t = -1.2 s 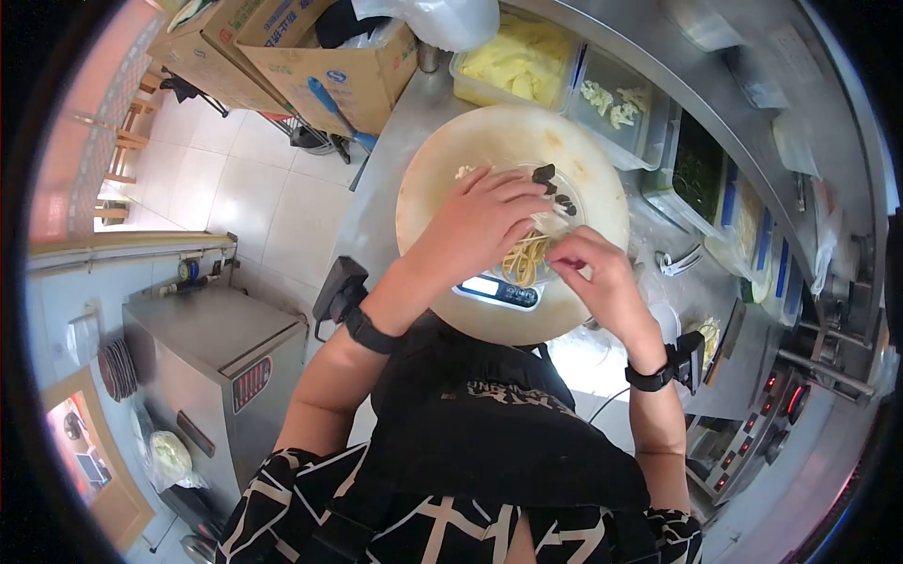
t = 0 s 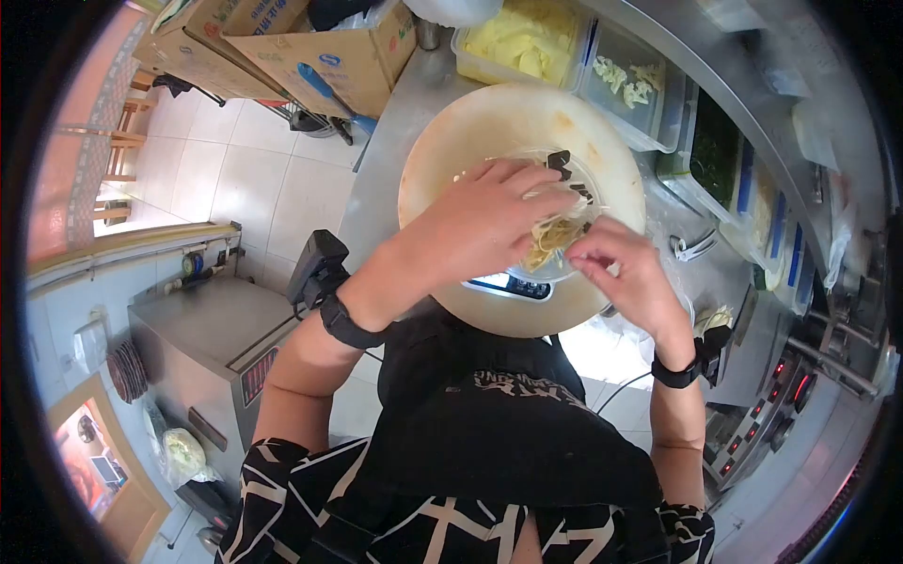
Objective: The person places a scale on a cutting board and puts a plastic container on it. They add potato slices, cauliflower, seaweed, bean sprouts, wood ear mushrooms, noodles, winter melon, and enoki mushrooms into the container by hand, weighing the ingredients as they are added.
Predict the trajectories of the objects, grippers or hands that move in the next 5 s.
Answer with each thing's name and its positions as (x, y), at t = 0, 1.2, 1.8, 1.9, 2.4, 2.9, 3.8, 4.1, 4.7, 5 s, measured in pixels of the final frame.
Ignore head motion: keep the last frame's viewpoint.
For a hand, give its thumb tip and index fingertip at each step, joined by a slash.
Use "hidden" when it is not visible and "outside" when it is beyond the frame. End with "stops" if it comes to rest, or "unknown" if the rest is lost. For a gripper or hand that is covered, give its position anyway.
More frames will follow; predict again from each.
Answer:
cauliflower floret: hidden hidden (607, 268) (633, 273) (715, 172) (646, 76) hidden hidden hidden hidden
handful of flat yellow noodles: hidden hidden hidden hidden hidden hidden outside outside outside (803, 31)
bunch of enoki mushrooms and noodles: (556, 228) (568, 202) (566, 208) (555, 230) (552, 219) (529, 207) stops
left hand: (526, 229)/(565, 197) (531, 205)/(571, 175) (529, 218)/(572, 182) (532, 234)/(576, 195) (512, 243)/(569, 223) (434, 203)/(466, 170) (536, 260)/(566, 229) (535, 270)/(564, 248) (494, 280)/(526, 265) (454, 309)/(480, 296)
right hand: (583, 260)/(579, 252) (557, 257)/(570, 250) (622, 268)/(622, 261) (647, 271)/(640, 264) (735, 178)/(707, 162) (696, 131)/(678, 122) (768, 11)/(766, 7) outside unknown

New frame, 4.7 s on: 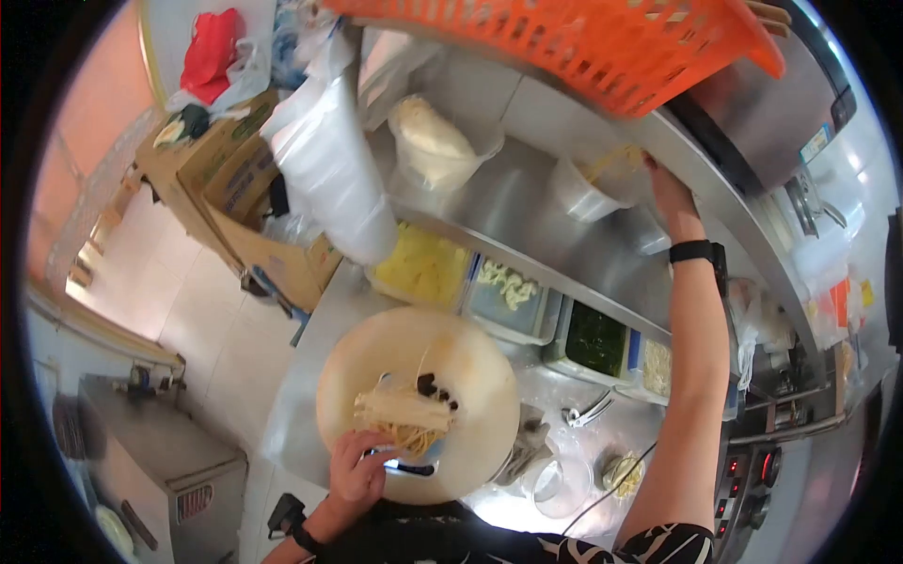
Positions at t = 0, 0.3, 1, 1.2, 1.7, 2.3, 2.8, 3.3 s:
handful of flat yellow noodles: (612, 164) (611, 226) (429, 443) (471, 455) (395, 433) (454, 440) (490, 409) hidden
left hand: (375, 459)/(393, 451) (349, 476)/(363, 468) (345, 486)/(358, 481) (347, 483)/(361, 477) (351, 476)/(366, 469) (330, 450)/(341, 440) (376, 473)/(378, 466) (373, 444)/(382, 438)
right hand: (649, 154)/(652, 143) (668, 202)/(657, 184) (486, 417)/(480, 400) (576, 437)/(553, 375) (432, 429)/(426, 421) (565, 441)/(557, 427) (591, 375)/(573, 378) (614, 210)/(609, 199)

